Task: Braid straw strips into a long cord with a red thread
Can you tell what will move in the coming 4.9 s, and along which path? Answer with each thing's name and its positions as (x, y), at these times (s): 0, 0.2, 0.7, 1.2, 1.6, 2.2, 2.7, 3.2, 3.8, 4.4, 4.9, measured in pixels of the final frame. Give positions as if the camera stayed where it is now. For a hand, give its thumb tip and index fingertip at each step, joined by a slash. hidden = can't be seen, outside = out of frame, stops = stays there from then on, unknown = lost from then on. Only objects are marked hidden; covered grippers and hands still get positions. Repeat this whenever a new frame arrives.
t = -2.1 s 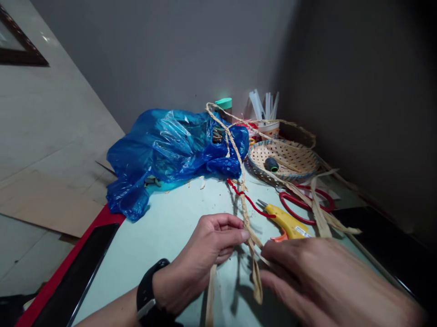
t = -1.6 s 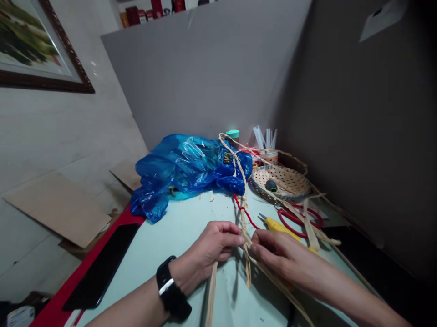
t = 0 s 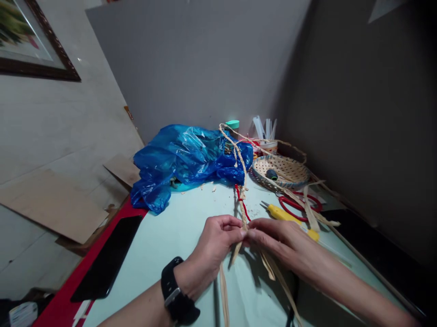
left hand: (252, 234)/(246, 227) (254, 231)/(247, 227) (247, 234)/(250, 233) (264, 276)/(268, 278) (254, 229)/(253, 236) (247, 235)/(250, 255) (244, 233)/(244, 238) (241, 229)/(242, 232) stops
right hand: (248, 229)/(251, 243) (242, 230)/(243, 245) (247, 229)/(255, 250) (247, 229)/(242, 247) (250, 233)/(247, 253) (255, 244)/(258, 250) (254, 237)/(256, 250) (252, 235)/(248, 239) (253, 235)/(253, 235) (253, 234)/(247, 230) (254, 230)/(250, 225)

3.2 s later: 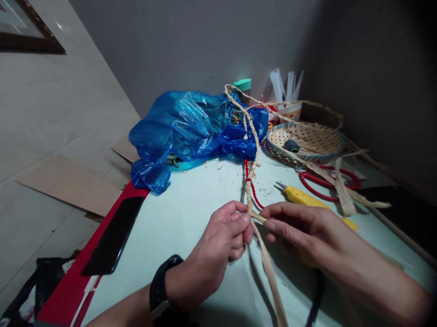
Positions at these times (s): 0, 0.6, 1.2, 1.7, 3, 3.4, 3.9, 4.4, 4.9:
left hand: (250, 213)/(251, 216) (253, 212)/(254, 218) (252, 211)/(255, 216) (250, 211)/(253, 216) (258, 215)/(256, 222) (258, 218)/(256, 226) (252, 215)/(252, 218) (252, 220)/(247, 206) (252, 235)/(255, 245)
right hand: (264, 221)/(259, 224) (267, 222)/(265, 220) (267, 222)/(258, 213) (268, 218)/(261, 208) (267, 225)/(267, 229) (268, 240)/(258, 247) (266, 231)/(256, 228) (250, 218)/(248, 233) (252, 216)/(264, 245)

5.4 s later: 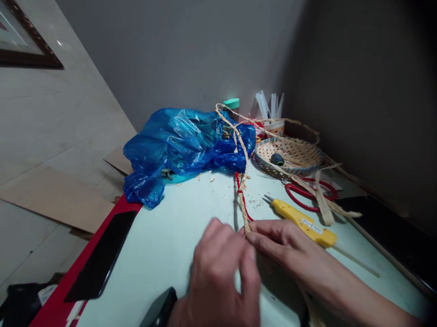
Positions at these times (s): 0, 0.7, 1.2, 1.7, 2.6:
flat straw strip: (322, 200) (322, 200) (322, 200) (322, 200) (321, 253)
left hand: (250, 250)/(257, 256) (254, 238)/(254, 242) (252, 234)/(249, 242) (252, 237)/(247, 241) (249, 234)/(246, 240)
right hand: (243, 234)/(249, 258) (252, 239)/(256, 261) (254, 244)/(261, 264) (272, 222)/(279, 242) (314, 243)/(289, 227)

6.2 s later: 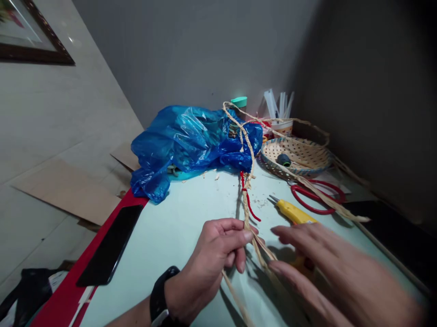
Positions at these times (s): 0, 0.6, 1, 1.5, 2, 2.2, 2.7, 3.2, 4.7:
left hand: (255, 232)/(257, 237) (256, 243)/(266, 248) (257, 244)/(260, 243) (257, 243)/(254, 236) (247, 243)/(250, 245) (243, 247)/(245, 263) (277, 278)/(278, 272) (262, 237)/(265, 244) (251, 244)/(254, 249)
right hand: (283, 265)/(274, 243) (266, 273)/(258, 282) (258, 275)/(241, 270) (242, 232)/(240, 244) (249, 236)/(261, 261) (251, 236)/(255, 264) (252, 238)/(249, 248) (250, 237)/(253, 252) (252, 276)/(246, 279)

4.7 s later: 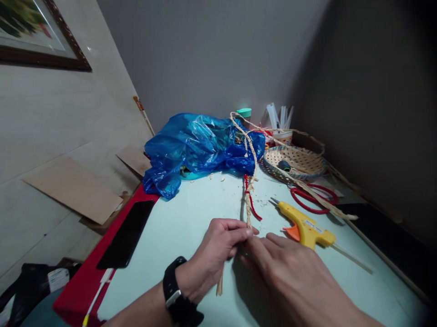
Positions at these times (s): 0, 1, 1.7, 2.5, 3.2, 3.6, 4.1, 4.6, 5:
braided straw cord: (248, 199) (253, 197) (258, 199) (253, 200) stops
left hand: (257, 231)/(259, 237) (251, 228)/(254, 242) (270, 256)/(272, 268) (267, 242)/(259, 237) (262, 243)/(259, 249) (262, 238)/(257, 240) (264, 239)/(263, 249) (252, 245)/(252, 257) (265, 259)/(272, 250)
right hand: (258, 256)/(253, 260) (258, 231)/(269, 254) (265, 229)/(267, 251) (266, 241)/(255, 238) (275, 273)/(261, 270) (283, 252)/(269, 237) (259, 238)/(264, 257) (260, 241)/(267, 258) (262, 237)/(264, 257)

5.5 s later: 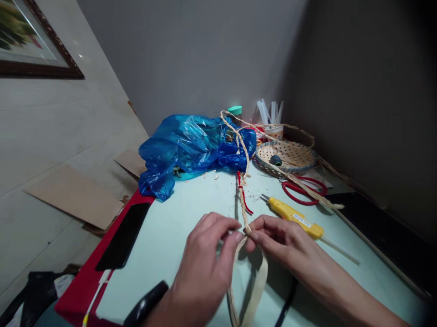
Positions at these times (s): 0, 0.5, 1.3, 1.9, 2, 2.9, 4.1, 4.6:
left hand: (241, 235)/(248, 237) (256, 237)/(253, 239) (251, 244)/(252, 241) (247, 244)/(247, 239) (247, 244)/(243, 231) (246, 263)/(255, 249) (253, 237)/(261, 240) (255, 244)/(261, 236)
right hand: (248, 230)/(247, 244) (252, 234)/(247, 247) (260, 290)/(241, 260) (240, 230)/(247, 253) (240, 233)/(249, 256) (242, 235)/(243, 254) (254, 247)/(239, 252) (250, 258)/(237, 243)

